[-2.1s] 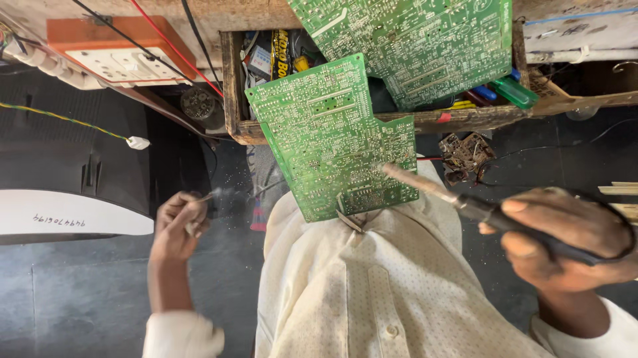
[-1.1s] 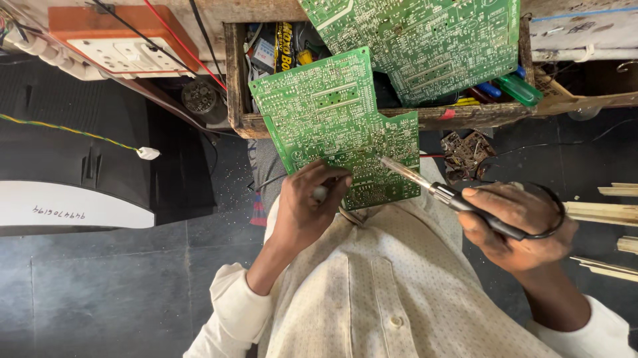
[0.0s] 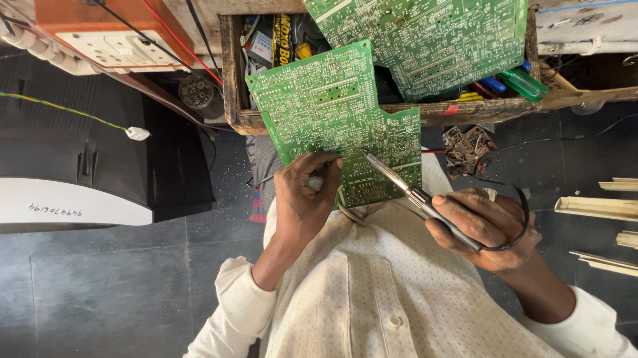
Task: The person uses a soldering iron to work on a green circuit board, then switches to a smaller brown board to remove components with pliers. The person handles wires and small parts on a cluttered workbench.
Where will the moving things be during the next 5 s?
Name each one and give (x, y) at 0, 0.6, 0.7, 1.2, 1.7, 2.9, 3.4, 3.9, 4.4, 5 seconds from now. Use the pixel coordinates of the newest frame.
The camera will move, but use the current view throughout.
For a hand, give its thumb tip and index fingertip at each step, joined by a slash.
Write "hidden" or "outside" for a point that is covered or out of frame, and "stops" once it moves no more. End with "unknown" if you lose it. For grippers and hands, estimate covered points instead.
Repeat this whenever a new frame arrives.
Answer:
soldering iron: (423, 201) (416, 202) (416, 201) (421, 198) (415, 201) (477, 197) outside hidden hidden hidden
circuit board with green underside and brown component side: (335, 129) (335, 129) (335, 129) (335, 129) (335, 129) (335, 129) (335, 129) (340, 139) (347, 144) (323, 147)
large green circuit board: (431, 28) (431, 28) (431, 28) (431, 28) (431, 28) (431, 28) (431, 28) (431, 28) (431, 28) outside
small coil of solder wire: (316, 183) (316, 182) (316, 182) (315, 183) (313, 183) (284, 174) hidden hidden hidden hidden
left hand: (339, 162)/(338, 157) (339, 161)/(337, 157) (338, 161)/(337, 156) (338, 161)/(336, 157) (337, 163)/(335, 158) (309, 151)/(311, 146) (258, 36)/(251, 29) (277, 57)/(281, 53) (294, 90)/(279, 102) (232, 77)/(241, 68)
right hand: (429, 226)/(443, 209) (423, 217)/(433, 218) (418, 227)/(438, 212) (427, 222)/(435, 206) (420, 220)/(436, 204) (483, 221)/(508, 200) outside unknown

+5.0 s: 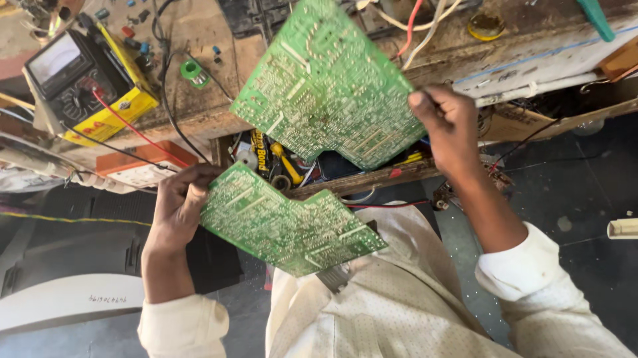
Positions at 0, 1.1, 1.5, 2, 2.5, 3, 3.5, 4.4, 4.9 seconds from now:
circuit board with green underside and brown component side: (287, 225) (291, 230) (287, 235) (280, 244) (283, 246) (276, 249) (200, 273) (251, 283) (286, 261)
large green circuit board: (329, 89) (317, 107) (320, 102) stops
black smartphone: hidden hidden hidden (403, 126) (416, 117) (458, 124) (421, 130) (403, 123) (408, 118)
left hand: (206, 187)/(222, 173) (211, 193)/(228, 181) (205, 205)/(225, 188) (186, 214)/(199, 190) (168, 219)/(180, 182) (151, 225)/(160, 186) (62, 287)/(86, 228) (119, 234)/(133, 193) unknown
right hand: (411, 96)/(410, 105) (383, 164)/(361, 136) (391, 145)/(377, 119) (416, 143)/(385, 113) (422, 153)/(419, 90) (473, 160)/(495, 100) (424, 158)/(419, 122) (407, 152)/(411, 99) (415, 146)/(433, 99)

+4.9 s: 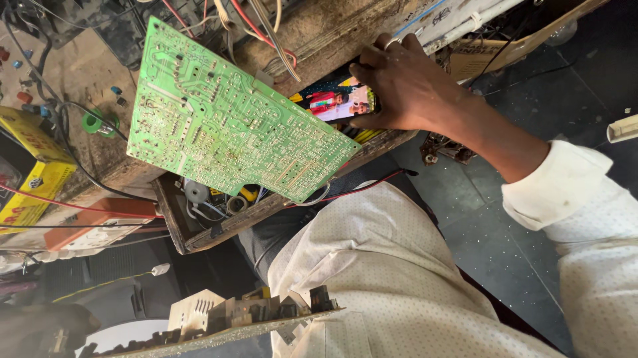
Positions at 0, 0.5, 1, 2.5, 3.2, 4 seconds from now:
circuit board with green underside and brown component side: (226, 304) (253, 270) (285, 229) (617, 199) (576, 191) (455, 215)
black smartphone: (337, 100) (330, 78) stops
right hand: (358, 125)/(363, 68) (336, 92)/(360, 73) (477, 67)/(466, 109) outside outside (463, 78)/(470, 92)

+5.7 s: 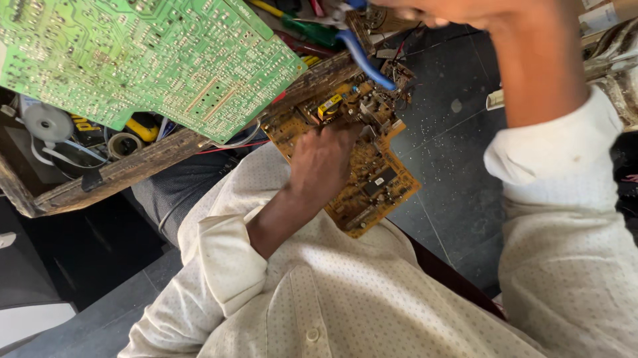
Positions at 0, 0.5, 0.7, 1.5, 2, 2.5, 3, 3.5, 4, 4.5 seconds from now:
blue-handled pliers: (351, 42) (442, 180) (405, 221) (406, 161) (400, 161) (399, 163) (398, 162) (400, 160) stops
left hand: (341, 155)/(355, 128) (354, 146)/(360, 126) (352, 148)/(357, 128) (354, 148)/(359, 133) (362, 146)/(360, 126) (361, 145)/(358, 131) (356, 141)/(359, 129) (354, 141)/(359, 130) (354, 155)/(361, 121) (352, 148)/(358, 123)
right hand: (390, 6)/(398, 5) (457, 196)/(443, 206) (445, 244)/(425, 258) (414, 185)/(432, 175) (405, 186)/(419, 175) (403, 188)/(416, 176) (403, 187)/(415, 175) (406, 178)/(423, 160) (400, 174)/(419, 168) (402, 174)/(423, 160)

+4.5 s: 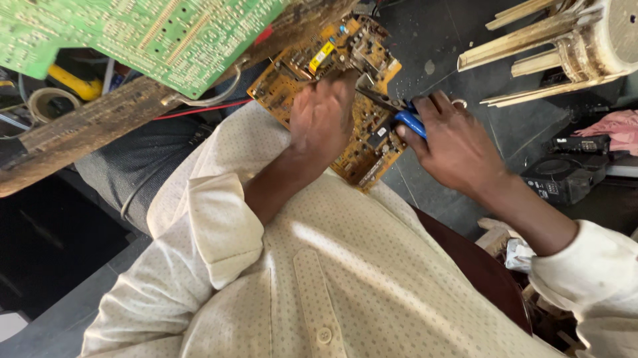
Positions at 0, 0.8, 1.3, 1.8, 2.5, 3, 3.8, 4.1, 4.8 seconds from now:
blue-handled pliers: (401, 113) (400, 122) (401, 119) (402, 122) (399, 120) (395, 121) outside outside outside
left hand: (343, 107)/(349, 76) (342, 107)/(349, 76) (347, 100)/(348, 72) (349, 98)/(348, 77) (351, 96)/(349, 77) (350, 96)/(348, 78) (340, 103)/(343, 80) (336, 104)/(340, 78) (331, 115)/(340, 87)
right hand: (401, 131)/(421, 115) (420, 113)/(392, 138) (419, 108)/(389, 135) (416, 113)/(386, 143) (414, 115)/(386, 143) (407, 118)/(388, 141) (431, 19)/outside outside (373, 109)/(365, 94)

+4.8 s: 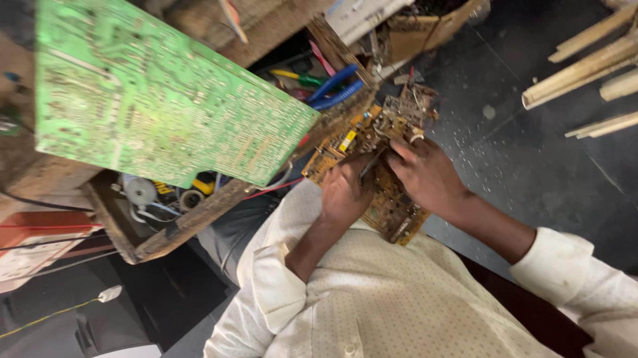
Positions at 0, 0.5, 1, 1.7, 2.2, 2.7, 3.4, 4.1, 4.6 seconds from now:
circuit board with green underside and brown component side: (377, 174) (376, 171) (378, 170) (379, 172) (379, 171) (381, 170) (387, 165) stops
left hand: (369, 179)/(373, 157) (376, 174)/(377, 152) (381, 180)/(378, 153) (384, 167)/(386, 144) (382, 168)/(389, 149) (391, 159)/(389, 139) (392, 150)/(397, 144) (393, 143)/(399, 138) (391, 148)/(402, 141)
right hand: (405, 170)/(395, 159) (387, 171)/(393, 161) (390, 172)/(386, 161) (386, 163)/(389, 159) (388, 163)/(396, 160) (392, 161)/(395, 155) (396, 160)/(403, 154) (404, 141)/(405, 136) (406, 139)/(404, 137)

